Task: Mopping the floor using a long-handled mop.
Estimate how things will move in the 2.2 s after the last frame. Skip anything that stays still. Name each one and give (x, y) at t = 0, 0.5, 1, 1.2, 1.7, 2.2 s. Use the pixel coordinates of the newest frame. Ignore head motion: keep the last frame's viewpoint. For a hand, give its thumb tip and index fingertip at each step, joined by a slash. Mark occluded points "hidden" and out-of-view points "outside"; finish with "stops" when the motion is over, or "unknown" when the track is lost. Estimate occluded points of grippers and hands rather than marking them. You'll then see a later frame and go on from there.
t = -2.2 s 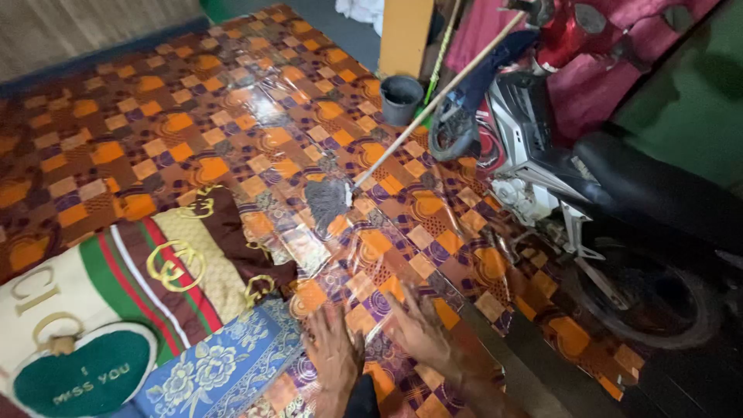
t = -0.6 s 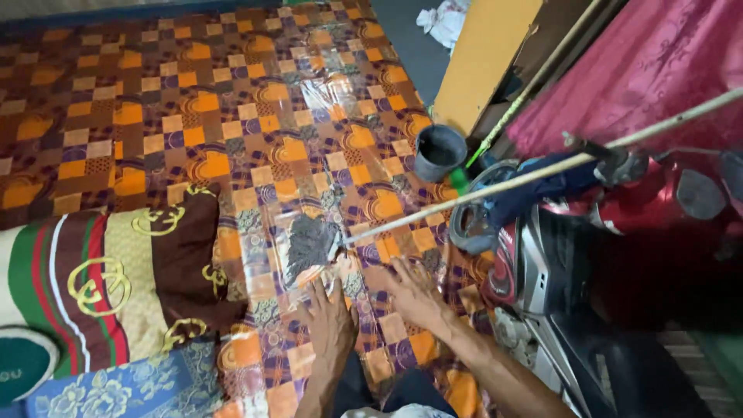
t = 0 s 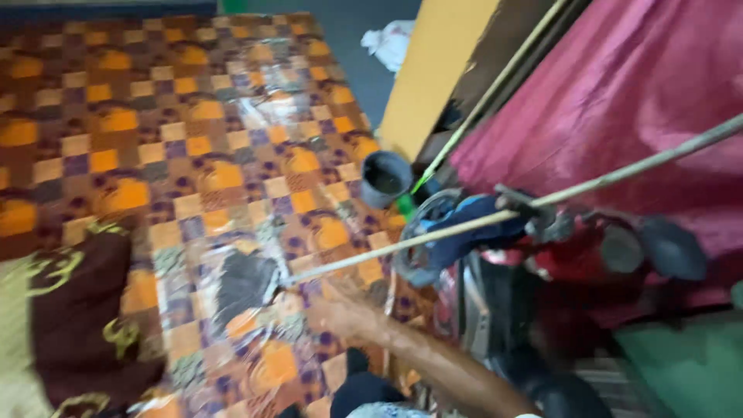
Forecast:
long-handled mop with grey head: (383, 251) (393, 256) (396, 246) (383, 239) (351, 225) (312, 262)
left hand: (259, 378)/(240, 360) (330, 338)/(297, 324) (362, 316)/(337, 316) (362, 320)/(338, 321) (360, 344)/(335, 350) (348, 392)/(319, 409)
right hand: (336, 324)/(325, 295) (444, 238)/(442, 233) (461, 216)/(462, 216) (439, 203)/(441, 204) (392, 183)/(398, 182) (354, 217)/(354, 206)

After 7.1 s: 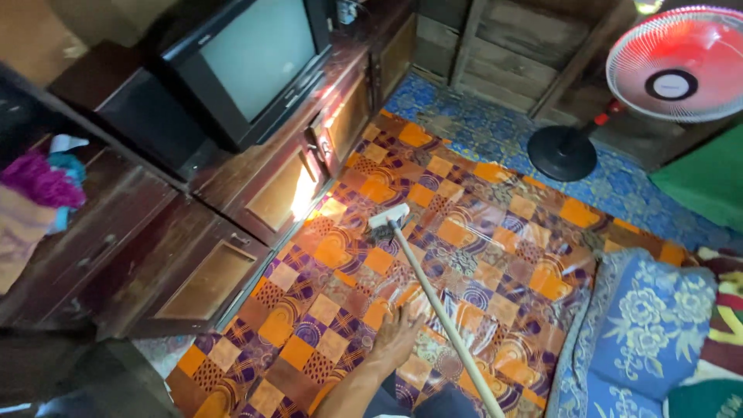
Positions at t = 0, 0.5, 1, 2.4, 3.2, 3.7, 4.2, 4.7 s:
long-handled mop with grey head: hidden hidden hidden (499, 215) (532, 145) (506, 178) (501, 171) (529, 107)
left hand: (405, 337)/(425, 313) (422, 298)/(438, 272) (453, 221)/(456, 207) (432, 227)/(444, 211) (466, 167)/(477, 152) (481, 139)/(492, 126) (473, 141)/(487, 137) (486, 120)/(495, 108)

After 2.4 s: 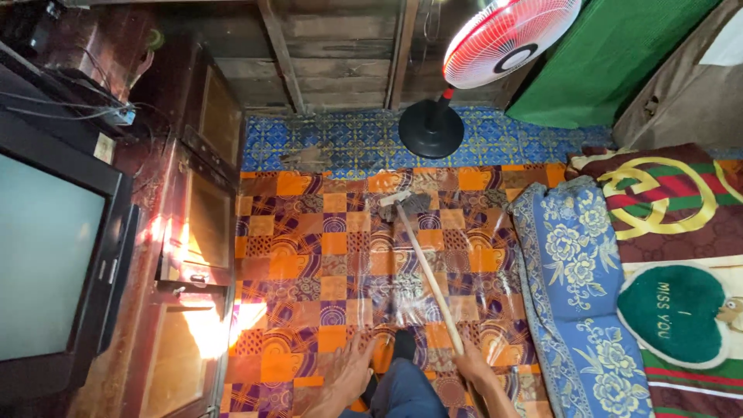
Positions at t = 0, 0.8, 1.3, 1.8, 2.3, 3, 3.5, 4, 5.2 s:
long-handled mop with grey head: (426, 269) (421, 184) (410, 208) (402, 205) (394, 129) (383, 149) (380, 217) (373, 215) (358, 149)
left hand: (370, 372)/(371, 338) (368, 267)/(370, 239) (367, 220)/(371, 195) (359, 222)/(371, 206) (359, 188)/(362, 167) (335, 205)/(340, 186) (321, 245)/(333, 224) (317, 227)/(334, 213) (302, 218)/(314, 202)
right hand: (454, 357)/(455, 341) (448, 287)/(456, 275) (444, 292)/(451, 276) (430, 291)/(438, 277) (413, 180)/(416, 178) (403, 206)/(406, 200) (397, 333)/(408, 312) (388, 310)/(398, 294) (371, 209)/(376, 199)

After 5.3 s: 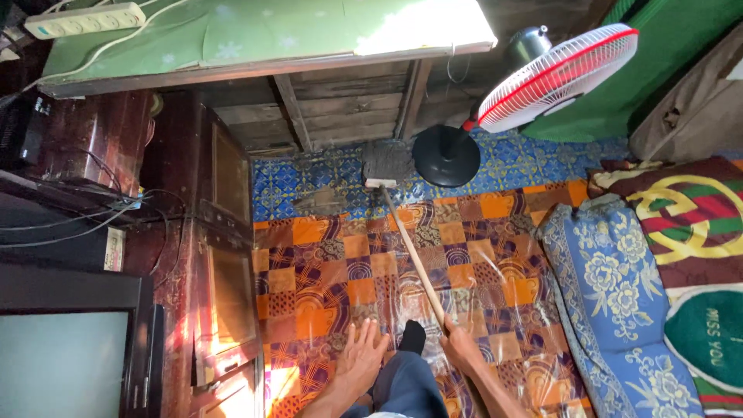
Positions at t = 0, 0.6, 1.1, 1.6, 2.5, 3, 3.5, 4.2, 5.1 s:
long-handled mop with grey head: (411, 248) (416, 316) (400, 258) (388, 201) hidden hidden (402, 254) (398, 191) hidden
left hand: (376, 358)/(385, 333) (392, 392)/(408, 371) (373, 348)/(381, 327) (358, 320)/(366, 295) (383, 337)/(389, 320) (388, 378)/(397, 341) (380, 347)/(388, 312) (373, 334)/(372, 300) (407, 379)/(418, 346)
right hand: (445, 337)/(446, 317) outside/(482, 413) (437, 353)/(436, 329) (417, 267)/(415, 251) unknown

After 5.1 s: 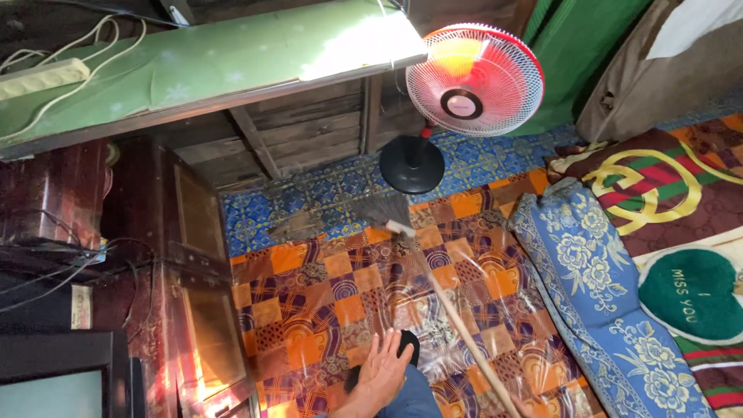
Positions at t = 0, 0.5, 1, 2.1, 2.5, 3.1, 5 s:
long-handled mop with grey head: hidden hidden (397, 222) hidden hidden hidden (422, 264)
left hand: (402, 378)/(409, 344) (400, 375)/(407, 344) (379, 343)/(375, 317) (395, 353)/(396, 340) (391, 345)/(392, 334) (370, 338)/(368, 324) (396, 360)/(399, 326)

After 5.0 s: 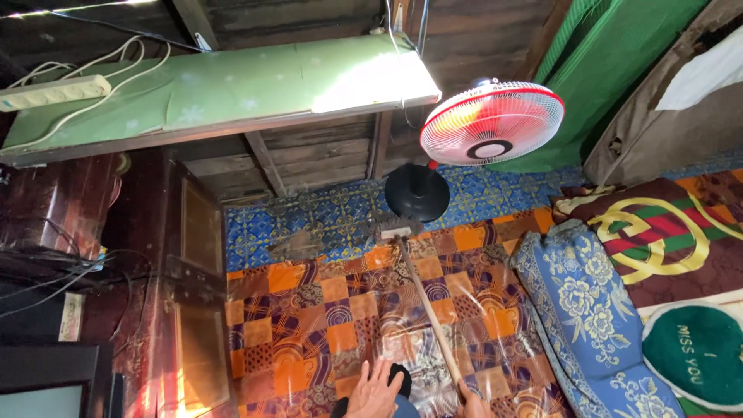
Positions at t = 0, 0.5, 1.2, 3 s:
long-handled mop with grey head: (426, 302) (432, 281) (430, 206) hidden
left hand: (395, 408)/(399, 371) (399, 378)/(394, 353) (397, 356)/(388, 334) outside/(353, 390)
right hand: (464, 398)/(462, 374) (468, 368)/(467, 344) (461, 268)/(457, 254) unknown

